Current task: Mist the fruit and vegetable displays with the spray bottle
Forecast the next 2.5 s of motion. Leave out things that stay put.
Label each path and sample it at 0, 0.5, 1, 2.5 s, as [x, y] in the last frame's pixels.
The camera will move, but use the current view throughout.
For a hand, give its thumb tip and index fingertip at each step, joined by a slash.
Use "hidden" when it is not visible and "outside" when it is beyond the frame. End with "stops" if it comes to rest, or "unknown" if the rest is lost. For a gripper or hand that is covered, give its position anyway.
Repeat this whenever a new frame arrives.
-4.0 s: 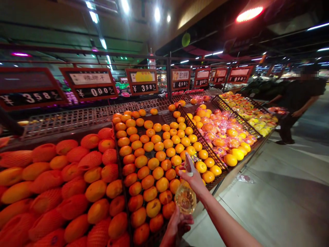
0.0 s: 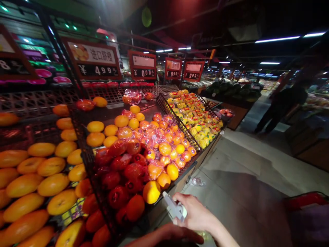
clear yellowish spray bottle with white nozzle: [202, 236] [180, 210] [203, 194] [188, 176]
right hand: [177, 224]/[175, 209] [157, 223]/[157, 204] [194, 169]/[195, 169] [181, 155]/[182, 155]

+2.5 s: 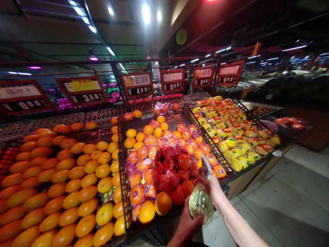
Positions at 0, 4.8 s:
clear yellowish spray bottle with white nozzle: [201, 200] [301, 171]
left hand: [204, 218]/[197, 194] [314, 175]/[300, 174]
right hand: [194, 172]/[197, 173] [279, 164]/[270, 159]

